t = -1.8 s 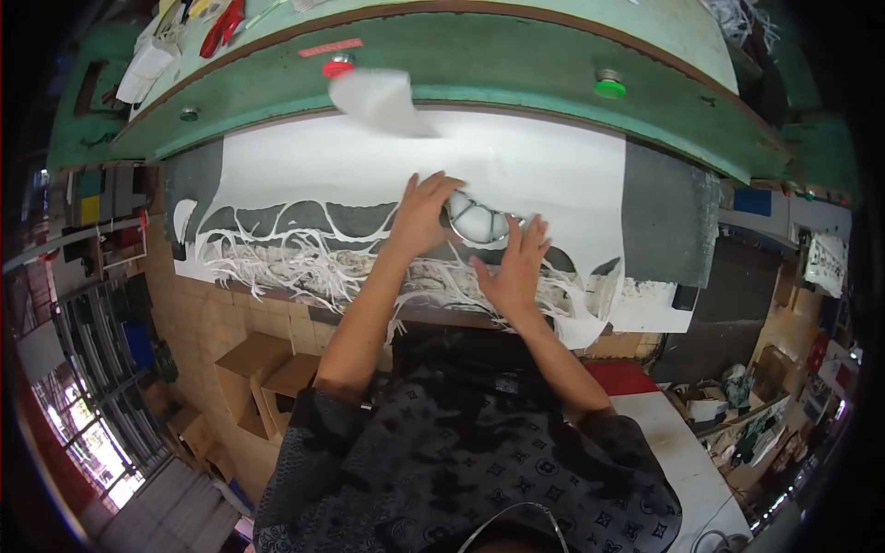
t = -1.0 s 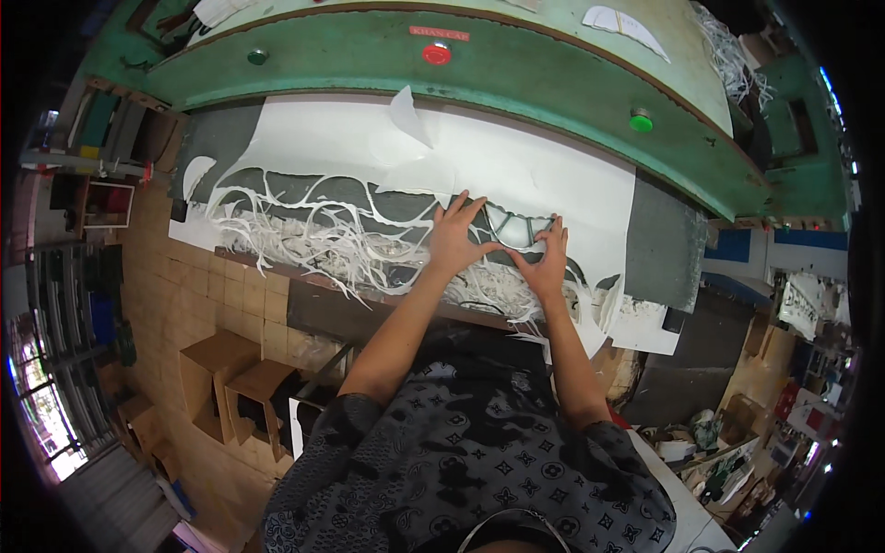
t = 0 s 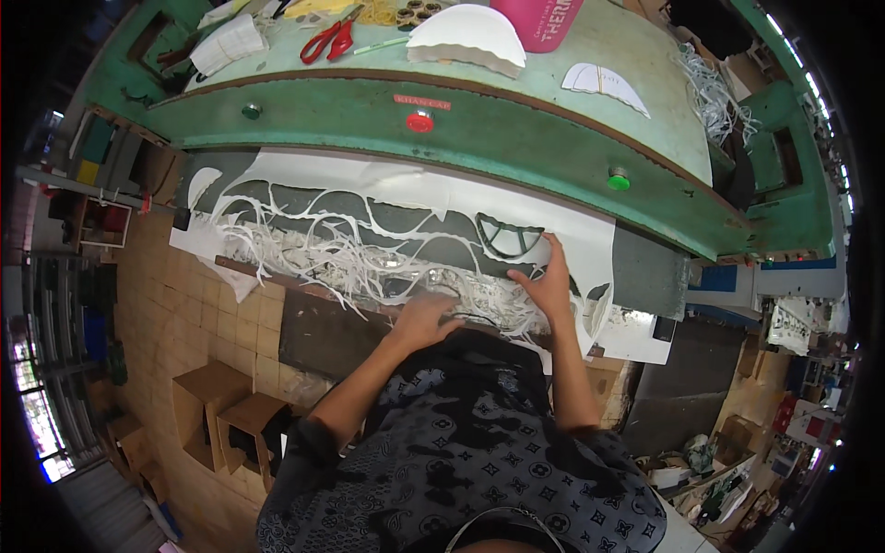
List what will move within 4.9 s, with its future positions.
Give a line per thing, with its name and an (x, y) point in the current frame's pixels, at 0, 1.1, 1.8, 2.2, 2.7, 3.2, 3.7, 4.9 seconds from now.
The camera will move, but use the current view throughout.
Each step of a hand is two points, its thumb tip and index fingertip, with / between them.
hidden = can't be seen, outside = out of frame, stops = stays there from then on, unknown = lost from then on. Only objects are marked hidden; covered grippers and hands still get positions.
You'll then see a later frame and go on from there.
green half-moon cutting die: (509, 238) hidden (510, 227) (475, 242) (521, 249) (462, 267) (454, 299) (334, 246)
grey sliding cutting board with white sheet: (422, 221) (433, 231) (433, 227) (405, 230) stops
white half-moon cutout: hidden hidden hidden hidden (528, 245) (471, 252) (490, 299) (305, 234)
left hand: (461, 324)/(458, 304) (458, 319)/(454, 302) (461, 324)/(451, 310) (445, 235)/(455, 209) (493, 258)/(481, 233) (481, 308)/(466, 272) (473, 357)/(434, 285) (269, 232)/(281, 221)
right hand: (513, 270)/(544, 236) (504, 338)/(526, 311) (505, 343)/(524, 330) (482, 260)/(485, 224) (521, 258)/(522, 246) (429, 271)/(428, 245) (471, 333)/(457, 276) (383, 289)/(374, 273)

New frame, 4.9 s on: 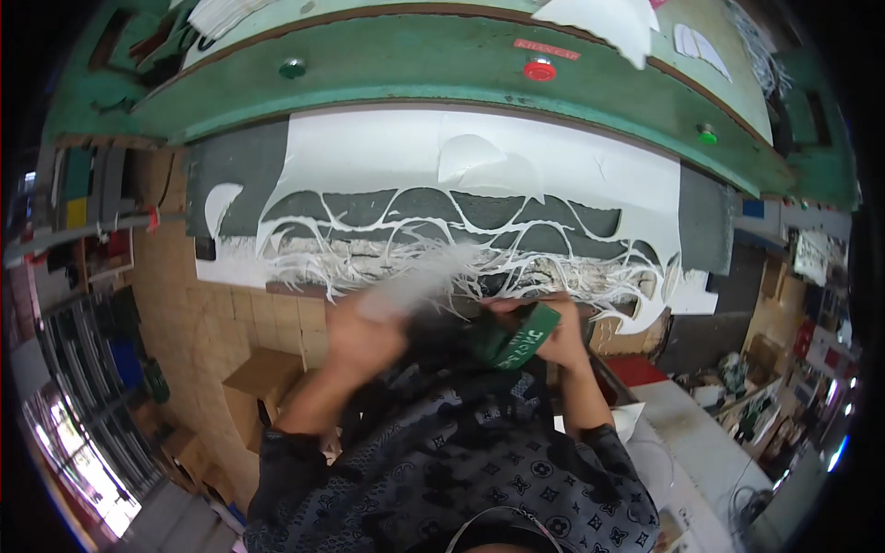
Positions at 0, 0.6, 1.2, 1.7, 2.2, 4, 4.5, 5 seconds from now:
green half-moon cutting die: (517, 336) (529, 276) stops
stack of white half-moon cutouts: (470, 159) (470, 159) (489, 171) (567, 247) (551, 325) (576, 431) (622, 386) (634, 392)
white half-moon cutout: (419, 281) (599, 205) (599, 205) (599, 205) (599, 205) (580, 154) (636, 249) (664, 359)
left hand: (391, 305)/(398, 285) (481, 177)/(469, 133) (486, 190)/(474, 152) (547, 236)/(561, 208) (519, 179)/(521, 153) (568, 176)/(602, 166) (641, 276)/(644, 260) (635, 398)/(661, 392)
right hand: (522, 322)/(509, 308) (549, 284)/(544, 264) (528, 254)/(530, 236) (573, 235)/(564, 208) (523, 330)/(532, 300) (593, 428)/(599, 414) (625, 372)/(635, 372) (651, 385)/(653, 371)

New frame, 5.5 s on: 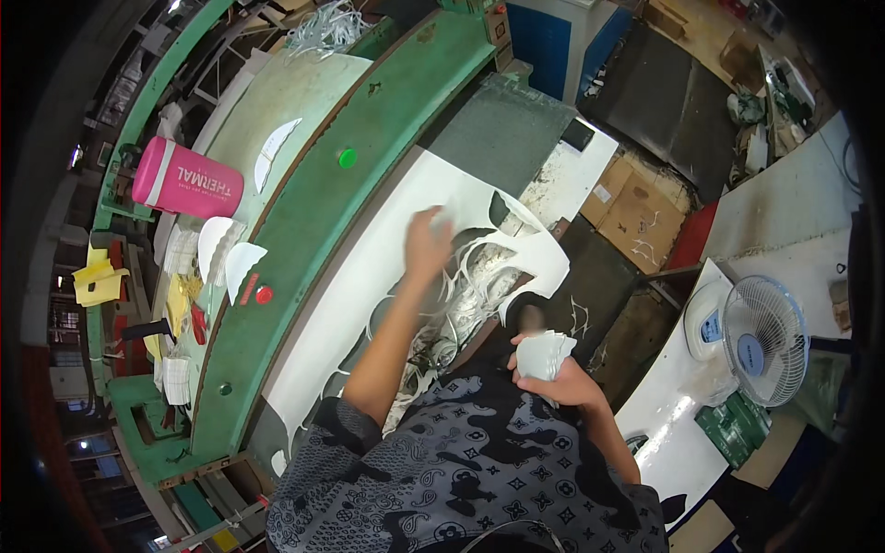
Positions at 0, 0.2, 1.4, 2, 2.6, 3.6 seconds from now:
stack of white half-moon cutouts: (543, 354) (565, 337) (579, 371) (563, 366) (536, 358) hidden
white scalloped half-moon cutout: (242, 264) (242, 264) (242, 264) (242, 264) (248, 251) (450, 444)
left hand: (463, 232)/(449, 210) (454, 239)/(435, 220) (429, 255)/(423, 243) (411, 283)/(404, 266) (260, 279)/(253, 274) (466, 452)/(467, 435)
right hand: (523, 384)/(519, 338) (539, 358)/(544, 310) (571, 359)/(581, 335) (570, 347)/(555, 334) (519, 353)/(521, 323) (456, 467)/(451, 426)

